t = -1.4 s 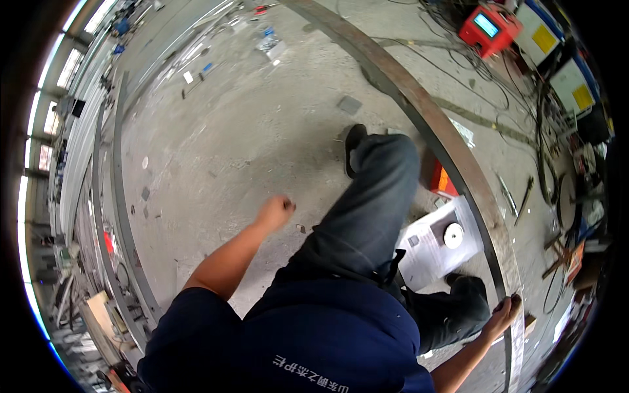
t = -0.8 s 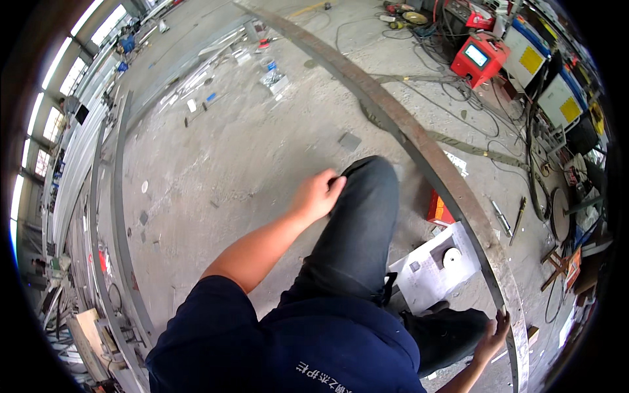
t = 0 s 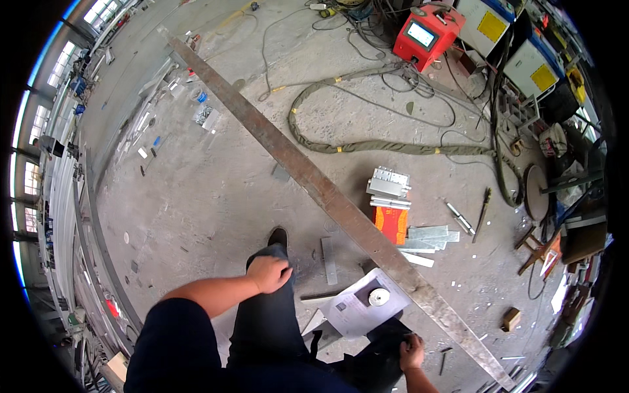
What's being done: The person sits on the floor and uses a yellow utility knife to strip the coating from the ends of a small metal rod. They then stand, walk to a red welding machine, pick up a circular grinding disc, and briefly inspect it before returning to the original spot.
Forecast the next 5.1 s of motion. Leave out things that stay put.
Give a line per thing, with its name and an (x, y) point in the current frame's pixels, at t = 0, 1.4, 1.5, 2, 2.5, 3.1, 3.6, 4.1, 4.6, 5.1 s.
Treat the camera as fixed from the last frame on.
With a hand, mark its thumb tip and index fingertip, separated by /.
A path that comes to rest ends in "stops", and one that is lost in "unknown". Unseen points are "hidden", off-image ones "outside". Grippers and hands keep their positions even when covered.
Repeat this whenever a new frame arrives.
small pale pointed rod: hidden hidden hidden hidden hidden hidden hidden hidden (193, 296) (231, 248)
left hand: (291, 271)/(280, 273) (204, 320)/(211, 329) (207, 325)/(215, 334) (233, 282)/(247, 285) (186, 279)/(198, 281) (224, 254)/(238, 249) (244, 171)/(254, 159) (277, 105)/(286, 99) (198, 70)/(195, 71) (261, 38)/(259, 39)
right hand: (404, 345)/(407, 338) (370, 151)/(378, 144) (327, 114)/(337, 116) (198, 88)/(201, 88) (146, 107)/(151, 107) (119, 146)/(123, 144) (116, 207)/(121, 210) (135, 245)/(139, 254) (191, 302)/(203, 301) (223, 240)/(232, 246)

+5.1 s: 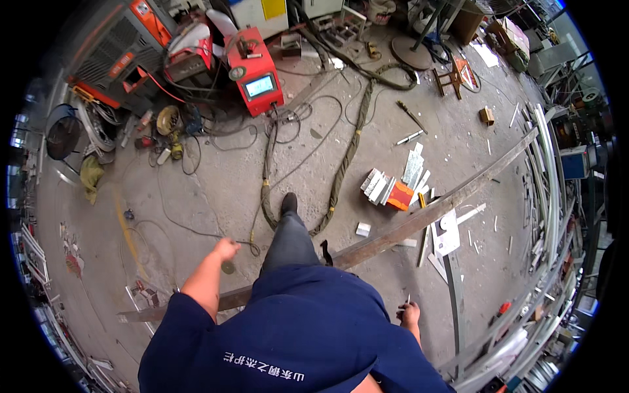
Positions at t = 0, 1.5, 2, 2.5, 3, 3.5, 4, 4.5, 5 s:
green grinding disc: (237, 73) (237, 73) (243, 74) (239, 49) (239, 20) (243, 12) (238, 14) stops
small pale pointed rod: (408, 301) (367, 140) (314, 185) (274, 73) (250, 45) (250, 40) (254, 36) (243, 42) (235, 45)
left hand: (240, 246)/(235, 246) (223, 102)/(221, 88) (245, 86)/(252, 78) (232, 59)/(241, 60) (228, 28)/(240, 27) (233, 18)/(245, 18) (228, 19)/(240, 20) stops
right hand: (404, 304)/(405, 300) (358, 146)/(358, 154) (308, 185)/(307, 193) (273, 74)/(276, 75) (257, 51)/(256, 43) (262, 51)/(258, 37) (256, 49)/(254, 34) (250, 56)/(247, 39) (243, 59)/(240, 43)

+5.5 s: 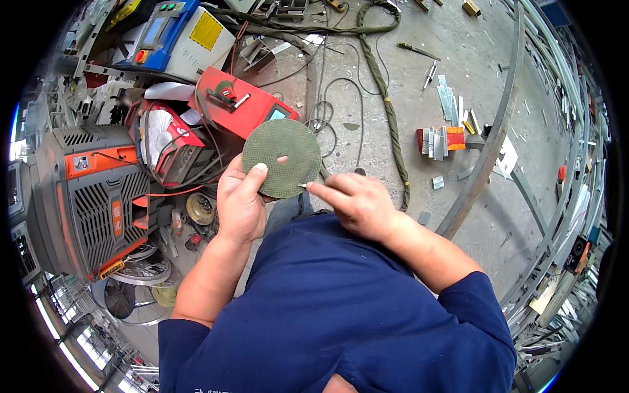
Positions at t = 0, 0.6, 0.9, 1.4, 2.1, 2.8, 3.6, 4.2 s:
small pale pointed rod: (305, 186) (322, 171) (316, 172) (311, 165) (315, 171) (321, 165) (309, 186) (320, 165)
left hand: (261, 164)/(273, 145) (275, 153)/(283, 139) (275, 152)/(282, 137) (273, 150)/(280, 135) (275, 154)/(282, 139) (276, 157)/(281, 141) (266, 164)/(275, 145) unknown
right hand: (336, 199)/(313, 182) (344, 178)/(325, 168) (338, 179)/(319, 171) (334, 179)/(314, 167) (336, 177)/(319, 172) (339, 171)/(321, 166) (337, 197)/(315, 185) (339, 180)/(325, 164)

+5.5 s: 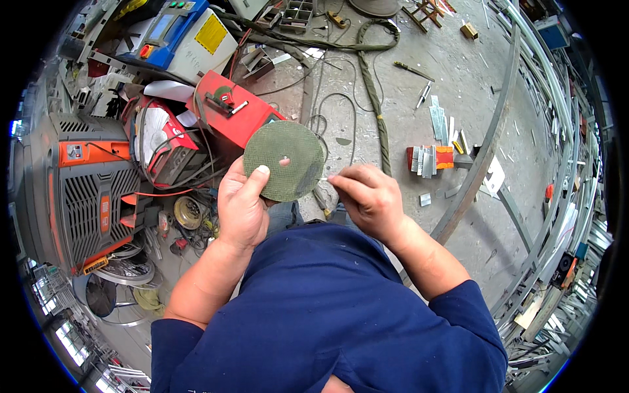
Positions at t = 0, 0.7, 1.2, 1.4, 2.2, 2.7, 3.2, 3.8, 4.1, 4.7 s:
small pale pointed rod: (326, 179) (323, 186) (320, 193) (326, 182) (317, 195) (316, 194) (333, 174) (317, 193) (325, 180) (347, 171)
right hand: (340, 190)/(333, 182) (344, 197)/(332, 186) (339, 202)/(330, 193) (344, 194)/(333, 184) (341, 200)/(328, 187) (341, 195)/(331, 185) (344, 183)/(340, 173) (339, 196)/(329, 187) (339, 197)/(329, 185) (353, 178)/(344, 171)

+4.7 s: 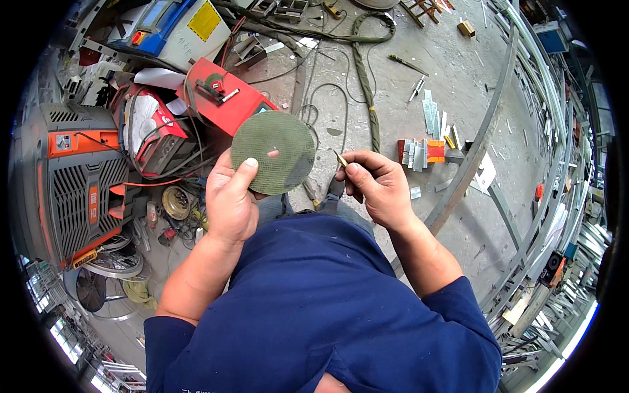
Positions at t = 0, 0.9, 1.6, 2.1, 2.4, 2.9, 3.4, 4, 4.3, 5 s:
green grinding disc: (273, 152) (234, 157) (236, 112) stops
small pale pointed rod: (342, 160) (350, 167) (378, 248) (368, 283) (393, 284) (429, 283) (458, 281) (493, 241) (508, 219) (463, 221)
left hand: (251, 159)/(262, 139) (231, 164)/(232, 159) (244, 159)/(237, 162) (281, 187)/(281, 185) (326, 216)/(315, 209) (395, 241)/(388, 237) (424, 235)/(416, 231) (519, 259)/(521, 245) (515, 210)/(507, 211) (467, 207)/(460, 216)
right hand: (348, 167)/(338, 160) (355, 176)/(354, 167) (370, 250)/(378, 247) (359, 283)/(363, 283) (348, 279)/(352, 276) (400, 301)/(401, 302) (457, 279)/(457, 278) (508, 249)/(505, 249) (502, 252)/(499, 254) (520, 248)/(519, 248)

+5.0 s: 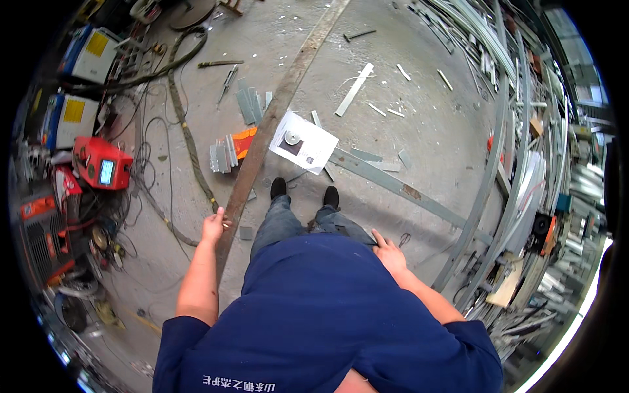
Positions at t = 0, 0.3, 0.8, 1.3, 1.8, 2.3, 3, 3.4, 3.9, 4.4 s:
small pale pointed rod: (225, 225) (239, 254) (314, 217) (347, 219) (351, 215) (353, 217) (288, 209) (244, 223) (226, 215) (222, 211)
black smartphone: hidden (401, 239) (400, 203) (388, 216) (391, 216) (391, 217) (392, 223) hidden hidden hidden
left hand: (220, 207)/(226, 219) (229, 239)/(238, 247) (317, 195)/(324, 199) (357, 192)/(363, 196) (364, 190)/(368, 191) (367, 191)/(371, 193) (294, 193)/(295, 192) (246, 208)/(252, 214) (225, 200)/(233, 204) (236, 213)/(238, 214)
right hand: (374, 257)/(376, 255) (418, 244)/(414, 240) (423, 234)/(410, 192) (401, 254)/(399, 201) (405, 250)/(402, 201) (405, 248)/(405, 201) (389, 224)/(389, 215) (404, 261)/(398, 260) (380, 229)/(391, 226) (361, 157)/(365, 147)

